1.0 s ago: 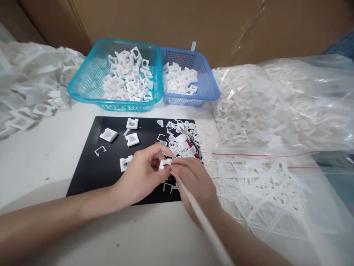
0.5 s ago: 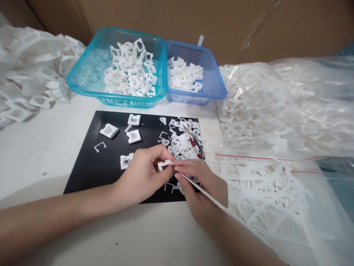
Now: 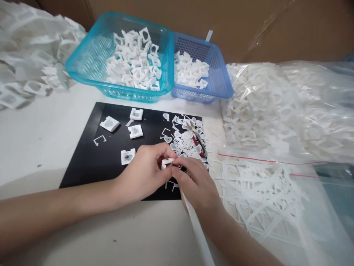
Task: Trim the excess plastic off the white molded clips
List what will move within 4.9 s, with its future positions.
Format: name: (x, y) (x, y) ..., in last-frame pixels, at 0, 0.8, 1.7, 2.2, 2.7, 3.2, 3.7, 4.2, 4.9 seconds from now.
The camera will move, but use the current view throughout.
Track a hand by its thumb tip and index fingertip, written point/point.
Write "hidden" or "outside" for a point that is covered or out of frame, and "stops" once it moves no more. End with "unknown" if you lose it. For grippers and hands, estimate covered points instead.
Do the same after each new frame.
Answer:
long thin white-handled trimming knife: (197, 228) (228, 216) (251, 184) (260, 208) (273, 213) (285, 231) (308, 221) (249, 224) (258, 215)
white square molded clip: (136, 132) (136, 132) (134, 128) (172, 161) (177, 168) (180, 169) (183, 168) (176, 168) (175, 171)
left hand: (167, 168)/(177, 165) (175, 170)/(176, 168) (140, 121)/(139, 106) (169, 167)/(180, 157) (176, 171)/(192, 160) (181, 174)/(199, 167) (184, 167)/(198, 160) (180, 166)/(187, 147) (174, 161)/(176, 137)
right hand: (179, 173)/(167, 176) (193, 165)/(184, 162) (203, 160)/(200, 163) (199, 172)/(196, 177) (194, 185)/(197, 189) (203, 177)/(198, 184) (220, 167)/(220, 169) (194, 173)/(187, 176) (189, 171)/(186, 175)

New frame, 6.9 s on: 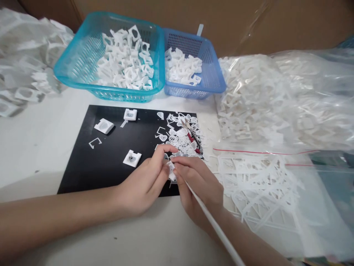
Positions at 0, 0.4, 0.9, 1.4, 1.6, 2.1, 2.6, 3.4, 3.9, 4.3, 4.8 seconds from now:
long thin white-handled trimming knife: (213, 222) (237, 208) (199, 224) (225, 215) (235, 212) (263, 185) (250, 192) (241, 210) (211, 218) (209, 218) (196, 225)
white square molded clip: (171, 171) (172, 173) (170, 173) (171, 168) (167, 167) (168, 159) (165, 162) (175, 164) (174, 165) (172, 165) (173, 160)
left hand: (168, 163)/(176, 154) (168, 163)/(176, 154) (168, 164)/(176, 155) (166, 161)/(177, 153) (165, 160)/(175, 162) (175, 161)/(177, 151) (177, 166)/(171, 158) (176, 173)/(182, 157) (175, 172)/(181, 159) (176, 173)/(180, 163) (171, 163)/(180, 158)

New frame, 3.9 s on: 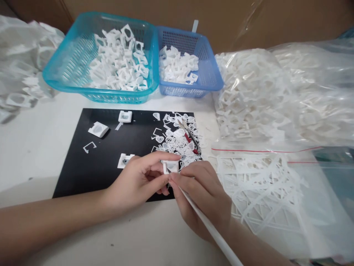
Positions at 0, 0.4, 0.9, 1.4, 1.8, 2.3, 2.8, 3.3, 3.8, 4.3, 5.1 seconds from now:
long thin white-handled trimming knife: (208, 225) (206, 224) (193, 231) (254, 213) (266, 193) (260, 191) (296, 195) (233, 216) (232, 197) (229, 212) (222, 225)
white square molded clip: (125, 160) (125, 160) (125, 160) (125, 160) (125, 160) (125, 160) (154, 161) (170, 160) (166, 164) (168, 166) (169, 162)
left hand: (172, 174)/(178, 161) (173, 176)/(178, 165) (167, 166)/(177, 160) (168, 170)/(176, 159) (160, 163)/(175, 152) (114, 115)/(119, 100) (142, 166)/(149, 159) (167, 170)/(162, 155) (165, 173)/(166, 160) (168, 175)/(168, 165) (167, 170)/(169, 160)
right hand: (177, 182)/(170, 184) (176, 177)/(169, 183) (173, 177)/(168, 177) (213, 157)/(206, 147) (210, 150)/(207, 149) (213, 151)/(210, 148) (216, 155)/(213, 156) (180, 175)/(175, 180) (178, 177)/(174, 179) (195, 162)/(186, 161) (179, 175)/(172, 180)

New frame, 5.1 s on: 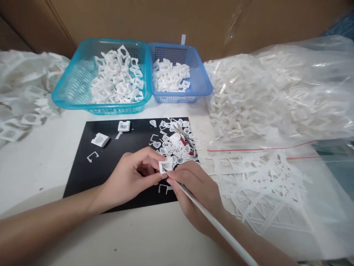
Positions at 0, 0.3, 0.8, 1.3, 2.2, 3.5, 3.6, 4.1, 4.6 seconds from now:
long thin white-handled trimming knife: (215, 222) (206, 221) (195, 238) (255, 204) (235, 188) (221, 188) (223, 194) (220, 186) (243, 206)
white square molded clip: (100, 140) (100, 140) (100, 140) (100, 140) (100, 140) (165, 162) (165, 163) (164, 165) (165, 167)
left hand: (164, 174)/(165, 164) (165, 178)/(167, 169) (165, 176)/(163, 166) (166, 176)/(164, 165) (109, 100)/(99, 86) (162, 172)/(170, 156) (162, 172)/(169, 156) (162, 175)/(169, 158) (161, 175)/(171, 161)
right hand: (174, 177)/(168, 182) (173, 176)/(166, 178) (170, 179)/(162, 180) (211, 153)/(206, 146) (198, 156)/(195, 155) (176, 174)/(174, 175) (175, 174)/(173, 175) (175, 172)/(173, 173) (190, 163)/(186, 164)

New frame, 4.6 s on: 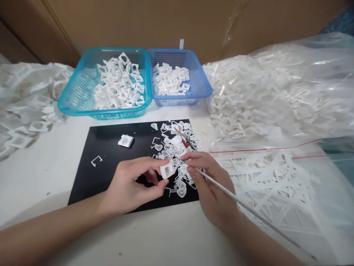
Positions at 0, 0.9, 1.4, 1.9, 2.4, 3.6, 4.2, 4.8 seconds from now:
long thin white-handled trimming knife: (246, 208) (231, 217) (202, 224) (194, 230) (240, 215) (254, 179) (249, 190) (249, 213)
white square molded clip: (126, 140) (126, 140) (126, 140) (126, 140) (126, 140) (126, 140) (152, 160) (164, 170)
left hand: (164, 178)/(172, 164) (165, 176)/(173, 158) (165, 175)/(173, 158) (165, 174)/(172, 161) (164, 175)/(167, 161) (105, 106)/(101, 91) (150, 162)/(158, 159) (165, 178)/(174, 164)
right hand: (192, 165)/(187, 166) (179, 177)/(173, 180) (176, 181)/(167, 180) (172, 177)/(166, 181) (200, 157)/(195, 155) (197, 159)/(196, 163) (191, 173)/(190, 175) (180, 183)/(178, 190)

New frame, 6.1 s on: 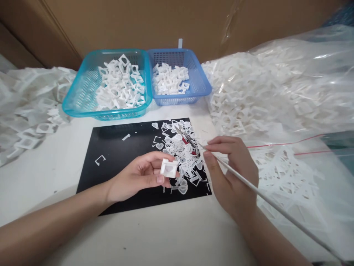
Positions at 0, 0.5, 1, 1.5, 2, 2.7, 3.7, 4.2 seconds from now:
long thin white-handled trimming knife: (268, 201) (240, 217) (224, 223) (223, 226) (264, 209) (217, 203) (205, 225) (253, 187)
left hand: (166, 179)/(175, 162) (168, 181)/(173, 159) (169, 186)/(170, 165) (167, 183)/(168, 165) (167, 169)/(173, 158) (163, 160)/(171, 153) (165, 168)/(174, 152) (166, 166)/(167, 162)
right hand: (207, 153)/(205, 152) (181, 180)/(177, 182) (178, 178)/(173, 185) (194, 170)/(182, 170) (191, 166)/(187, 168) (175, 171)/(168, 174) (174, 174)/(165, 169) (199, 152)/(195, 150)

